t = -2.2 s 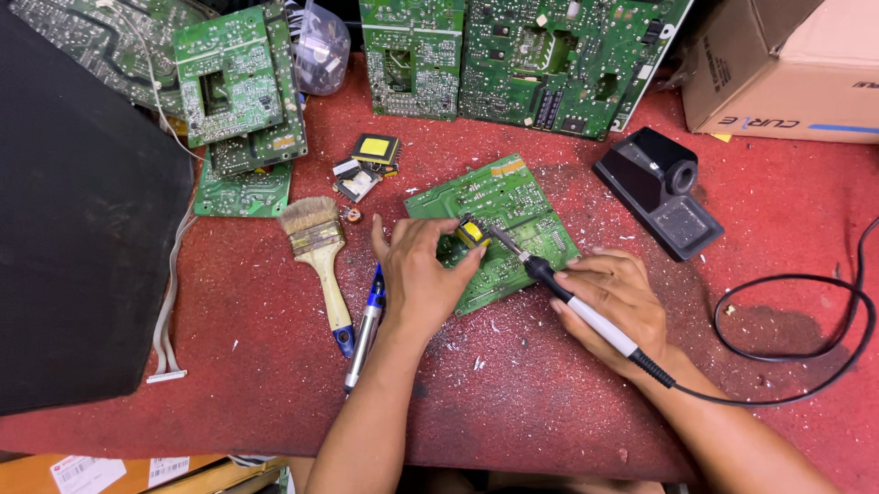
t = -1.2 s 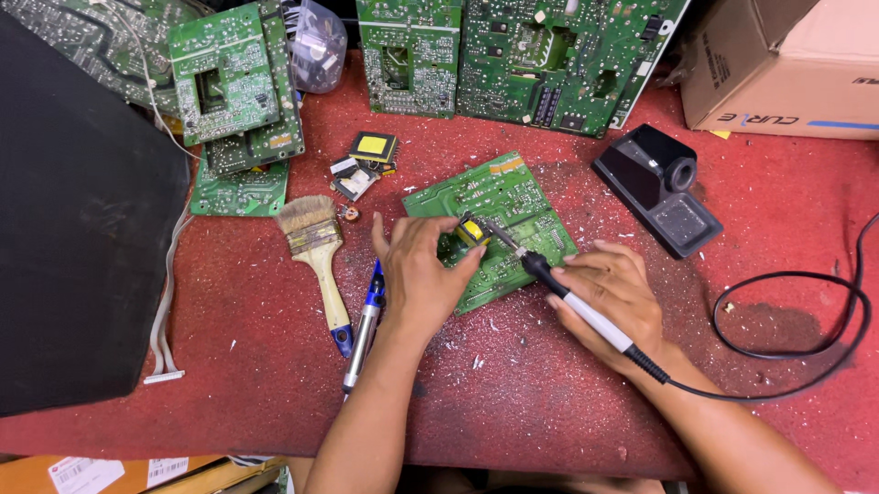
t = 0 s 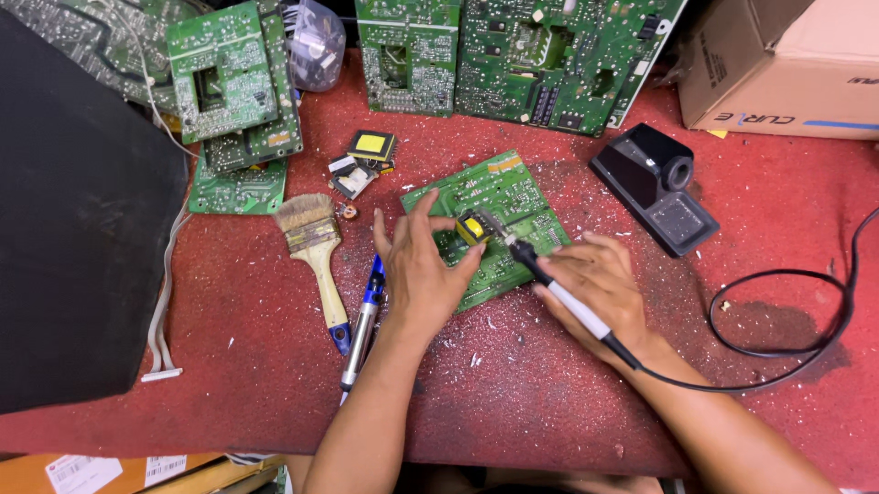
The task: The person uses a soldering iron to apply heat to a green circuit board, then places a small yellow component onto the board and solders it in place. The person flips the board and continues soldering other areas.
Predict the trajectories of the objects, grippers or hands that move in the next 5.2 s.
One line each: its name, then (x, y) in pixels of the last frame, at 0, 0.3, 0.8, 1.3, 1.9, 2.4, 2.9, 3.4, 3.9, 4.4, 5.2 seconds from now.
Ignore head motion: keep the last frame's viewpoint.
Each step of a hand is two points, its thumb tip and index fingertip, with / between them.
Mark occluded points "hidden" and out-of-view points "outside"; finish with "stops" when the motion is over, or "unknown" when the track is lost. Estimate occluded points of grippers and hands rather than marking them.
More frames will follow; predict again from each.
white and black soldering iron: (554, 285) (578, 277) (588, 272) (590, 270) (578, 283) (563, 287) (559, 285) stops
small yellow transformer: (472, 226) (472, 235) (463, 226) (458, 210) (472, 228) stops
left hand: (477, 249)/(436, 193) (475, 241)/(444, 215) (450, 242)/(458, 233) (450, 240)/(455, 196) (481, 247)/(452, 205) (481, 247)/(459, 219) (488, 250)/(464, 221) stops
right hand: (537, 287)/(537, 265) (560, 276)/(565, 252) (568, 272)/(576, 248) (569, 270)/(578, 246) (561, 283)/(565, 262) (549, 289)/(549, 268) (543, 287)/(543, 265) stops

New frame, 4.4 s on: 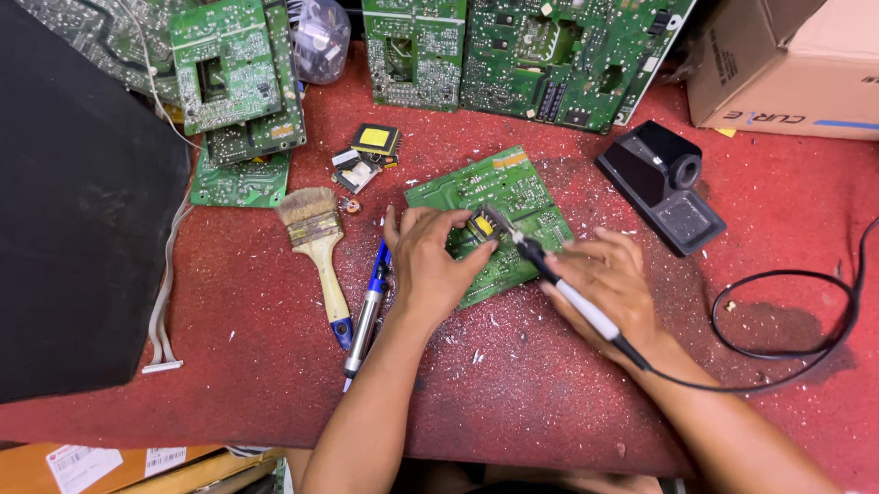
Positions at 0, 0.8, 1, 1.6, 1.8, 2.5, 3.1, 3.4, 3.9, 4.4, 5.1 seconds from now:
white and black soldering iron: (560, 284) (561, 281) (568, 286) (564, 281) (571, 279) (570, 272) (607, 257) (617, 252) (631, 249) (661, 237) (667, 233)
small yellow transformer: (482, 225) (482, 224) (482, 224) (483, 223) (482, 223) (483, 225) (362, 163) (368, 129) stops
green and brown circuit board: (492, 226) (492, 226) (492, 226) (492, 226) (492, 226) (492, 226) (492, 226) (492, 226) (492, 226) (464, 180) (455, 159)
left hand: (492, 244)/(467, 217) (493, 243)/(467, 217) (494, 245)/(466, 216) (493, 244)/(467, 216) (493, 246)/(467, 217) (494, 246)/(467, 217) (380, 175)/(343, 135) (414, 168)/(369, 121) (472, 303)/(468, 304) (407, 191)/(396, 195) (386, 154)/(382, 157)
right hand: (545, 287)/(544, 265) (545, 284)/(546, 264) (551, 288)/(552, 265) (549, 284)/(549, 260) (556, 282)/(556, 259) (553, 274)/(556, 254) (589, 257)/(595, 234) (599, 252)/(606, 227) (612, 250)/(622, 226) (639, 228)/(655, 212) (646, 225)/(663, 208)

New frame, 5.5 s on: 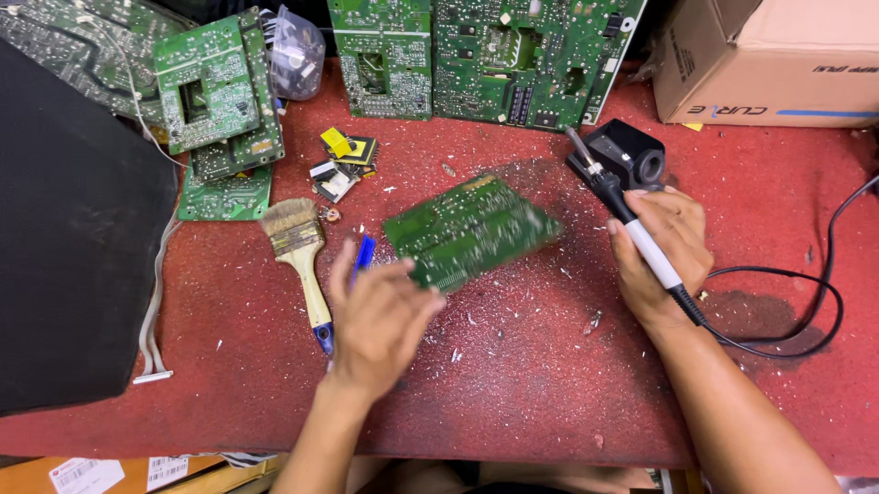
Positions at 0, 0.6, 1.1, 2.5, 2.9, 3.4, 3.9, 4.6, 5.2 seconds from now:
white and black soldering iron: (633, 225) (632, 227) (656, 226) (648, 226) (629, 232) (627, 232) (631, 233) (635, 224) (627, 226)
blue and silver desoldering pump: (357, 274) (357, 274) (357, 274) (334, 199) (401, 212) (400, 211) (389, 206) stops
left hand: (442, 301)/(436, 297) (423, 315)/(421, 321) (409, 314)/(396, 296) (315, 202)/(346, 172) (347, 195)/(425, 213) (370, 199)/(426, 207) (358, 203)/(412, 194) (357, 196)/(397, 176) (364, 198)/(404, 186)
right hand: (609, 216)/(627, 199) (613, 223)/(622, 205) (638, 209)/(621, 220) (632, 210)/(618, 221) (617, 216)/(603, 227) (620, 217)/(605, 225) (621, 216)/(606, 224) (627, 210)/(611, 218) (620, 209)/(601, 219)

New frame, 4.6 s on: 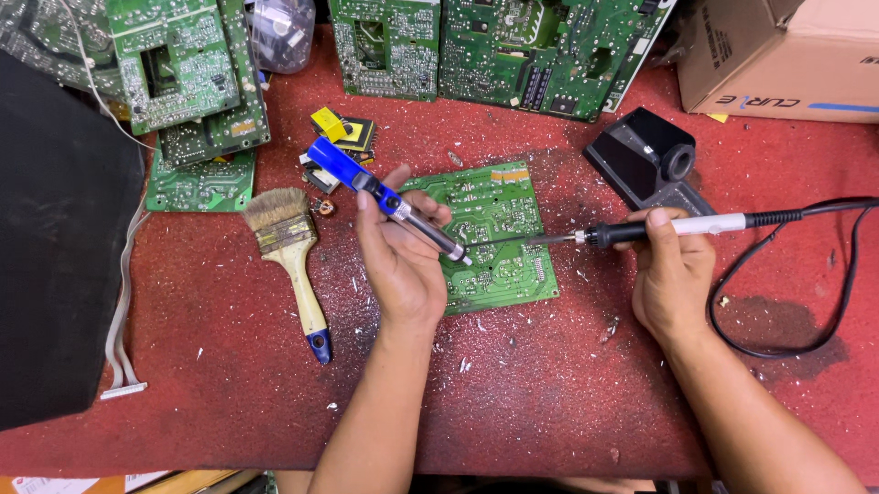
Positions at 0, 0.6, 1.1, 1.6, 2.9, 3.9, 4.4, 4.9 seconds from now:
white and black soldering iron: (662, 228) (655, 231) (651, 232) (653, 231) (760, 215) (740, 214) (725, 212) (678, 231)
green and brown circuit board: (475, 237) (475, 237) (475, 237) (475, 237) (471, 181) (426, 157) (408, 152) (464, 182)
blue and silver desoldering pump: (390, 203) (393, 207) (400, 209) (400, 209) (442, 250) (354, 242) (263, 219) (336, 233)
left hand: (359, 196)/(404, 172) (367, 198)/(411, 183) (382, 198)/(422, 188) (385, 200)/(424, 191) (474, 210)/(432, 214) (357, 190)/(350, 197) (305, 185)/(303, 186) (366, 195)/(361, 197)
right hand: (654, 212)/(634, 220) (649, 211)/(625, 221) (644, 215)/(622, 225) (645, 215)/(627, 224) (774, 196)/(741, 200) (774, 198)/(721, 197) (745, 204)/(709, 191) (697, 238)/(659, 204)

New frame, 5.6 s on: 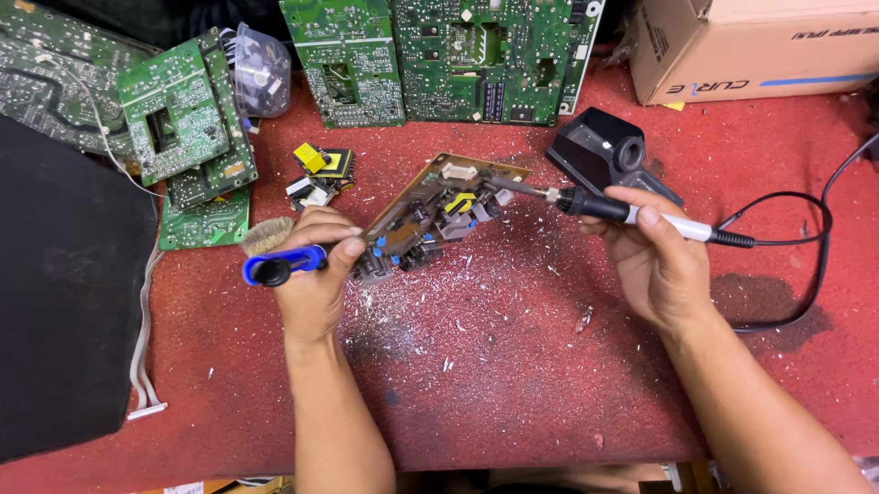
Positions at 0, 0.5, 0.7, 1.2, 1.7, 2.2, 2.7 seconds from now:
white and black soldering iron: (632, 214) (662, 193) (667, 189) (637, 201) (644, 200) (662, 198) (636, 209)
green and brown circuit board: (433, 210) (475, 216) (495, 231) (463, 268) (458, 273) (465, 275) (462, 281)
blue and silver desoldering pump: (286, 263) (425, 319) (466, 346) (435, 372) (440, 372) (447, 366) (404, 291)
left hand: (364, 238)/(356, 234) (459, 269)/(454, 268) (489, 295)/(491, 299) (468, 332)/(465, 336) (471, 331)/(464, 339) (482, 337)/(470, 342) (436, 274)/(432, 278)
right hand: (645, 217)/(612, 189) (681, 185)/(640, 172) (685, 174)/(641, 176) (643, 180)/(613, 197) (651, 176)/(627, 197) (664, 173)/(639, 192) (625, 189)/(611, 206)

